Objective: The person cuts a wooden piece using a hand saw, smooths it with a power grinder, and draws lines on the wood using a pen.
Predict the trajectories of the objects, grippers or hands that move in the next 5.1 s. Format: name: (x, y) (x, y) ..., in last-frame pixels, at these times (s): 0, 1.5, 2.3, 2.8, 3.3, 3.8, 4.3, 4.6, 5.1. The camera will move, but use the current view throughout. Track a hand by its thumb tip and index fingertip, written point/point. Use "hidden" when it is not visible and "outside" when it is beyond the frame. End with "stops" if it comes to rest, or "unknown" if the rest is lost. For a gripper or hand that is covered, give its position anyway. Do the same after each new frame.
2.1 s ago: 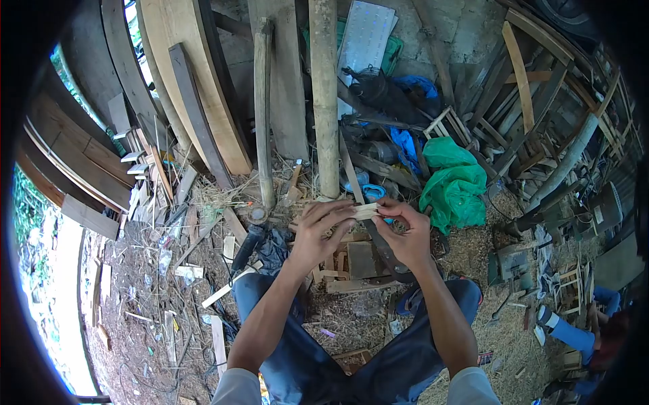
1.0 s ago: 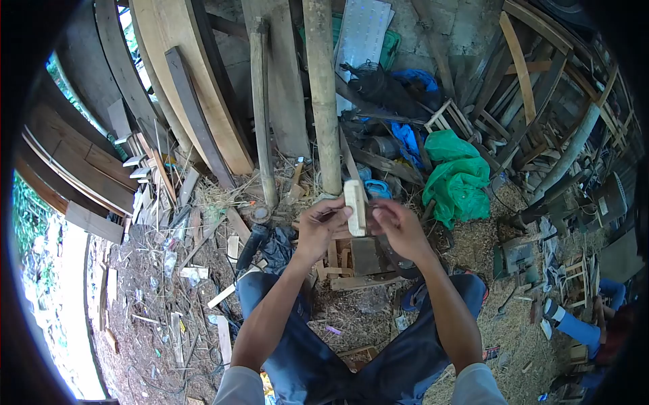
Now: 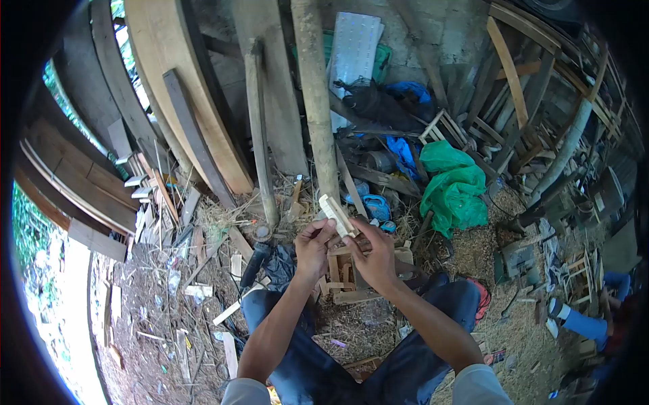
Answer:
small pale notched wooden piece: (338, 217) (348, 217) (354, 187) (382, 247) (410, 220) (385, 212) (376, 212) (381, 216) (383, 215)
black pen: hidden hidden (411, 171) (467, 281) (465, 250) (426, 230) (414, 224) (417, 230) (425, 226)
left hand: (329, 222)/(332, 220) (348, 216)/(349, 216) (349, 184)/(352, 182) (377, 250)/(374, 231) (404, 223)/(402, 202) (385, 216)/(379, 201) (377, 221)/(371, 204) (380, 225)/(376, 207) (378, 218)/(377, 201)
right hand: (347, 238)/(351, 220) (367, 224)/(365, 221) (397, 174)/(401, 179) (428, 256)/(432, 243) (436, 224)/(439, 217) (398, 213)/(405, 204) (388, 209)/(394, 198) (391, 214)/(397, 201) (399, 209)/(404, 201)

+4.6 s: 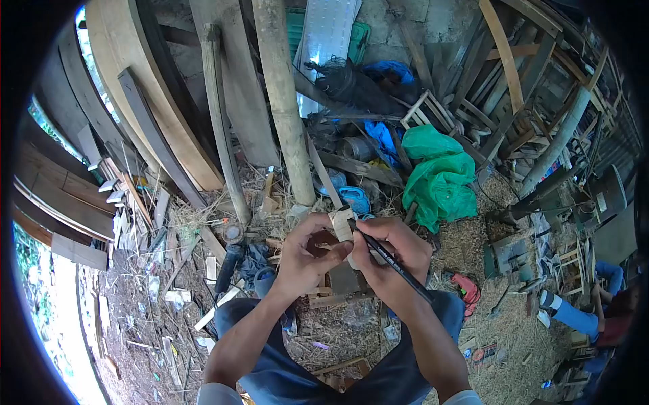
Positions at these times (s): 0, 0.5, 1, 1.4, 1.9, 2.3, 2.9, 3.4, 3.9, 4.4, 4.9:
small pale notched wooden piece: (347, 236) (349, 235) (351, 235) (352, 234) (350, 233) (339, 225) (344, 230) (332, 222) (337, 222) (314, 211) (321, 216)
black pen: (391, 262) (402, 257) (403, 251) (402, 253) (400, 254) (390, 267) (401, 252) (386, 259) (392, 251) (392, 252) (382, 263)
left hand: (346, 247)/(341, 224) (343, 240)/(342, 215) (349, 243)/(346, 218) (349, 242)/(347, 217) (347, 240)/(345, 214) (336, 233)/(334, 208) (342, 236)/(340, 211) (328, 228)/(325, 201) (335, 226)/(330, 199) (316, 218)/(309, 192) (317, 223)/(310, 198)
right hand: (357, 239)/(364, 224) (367, 234)/(375, 222) (368, 229)/(375, 218) (367, 231)/(372, 220) (365, 233)/(372, 221) (355, 239)/(360, 228) (362, 232)/(369, 220) (352, 239)/(355, 228) (352, 234)/(359, 226) (358, 237)/(362, 230) (346, 250)/(351, 244)

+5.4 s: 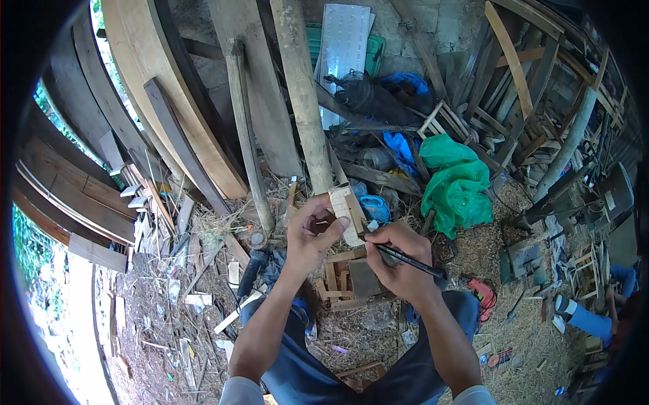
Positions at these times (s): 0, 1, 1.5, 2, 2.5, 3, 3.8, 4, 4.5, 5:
small pale notched wooden piece: (348, 215) (348, 216) (362, 225) (363, 226) (350, 217) (361, 227) (372, 235) (373, 234) (373, 235) (369, 231)
black pen: (406, 258) (406, 258) (417, 254) (417, 254) (424, 242) (412, 255) (425, 251) (425, 253) (425, 252) (421, 258)
left hand: (345, 221)/(340, 198) (346, 221)/(341, 197) (361, 231)/(358, 208) (362, 231)/(359, 210) (348, 223)/(343, 199) (358, 230)/(355, 210) (368, 241)/(368, 219) stops
right hand: (372, 245)/(375, 241) (371, 248)/(376, 242) (381, 239)/(387, 232) (382, 238)/(388, 233) (394, 234)/(400, 230) (379, 237)/(384, 228) (388, 231)/(393, 221) (391, 230)/(397, 221) (391, 232)/(397, 223) (387, 240)/(391, 230)

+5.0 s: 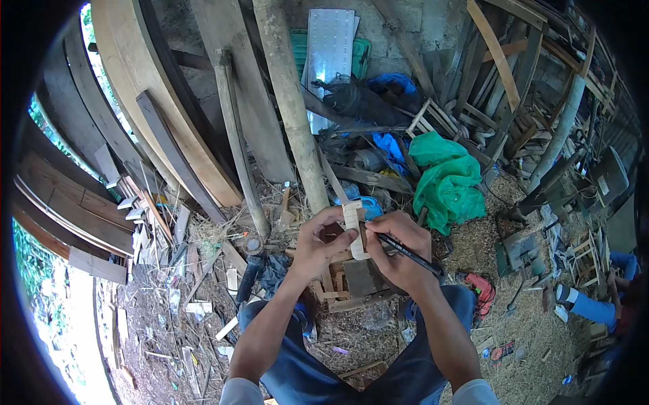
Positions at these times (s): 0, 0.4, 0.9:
small pale notched wooden piece: (355, 229) (355, 230) (342, 221)
black pen: (406, 252) (408, 249) (423, 244)
left hand: (354, 235)/(352, 216) (355, 234)/(352, 215) (340, 226)/(336, 204)
right hand: (372, 236)/(374, 226) (372, 234)/(375, 225) (387, 223)/(393, 218)

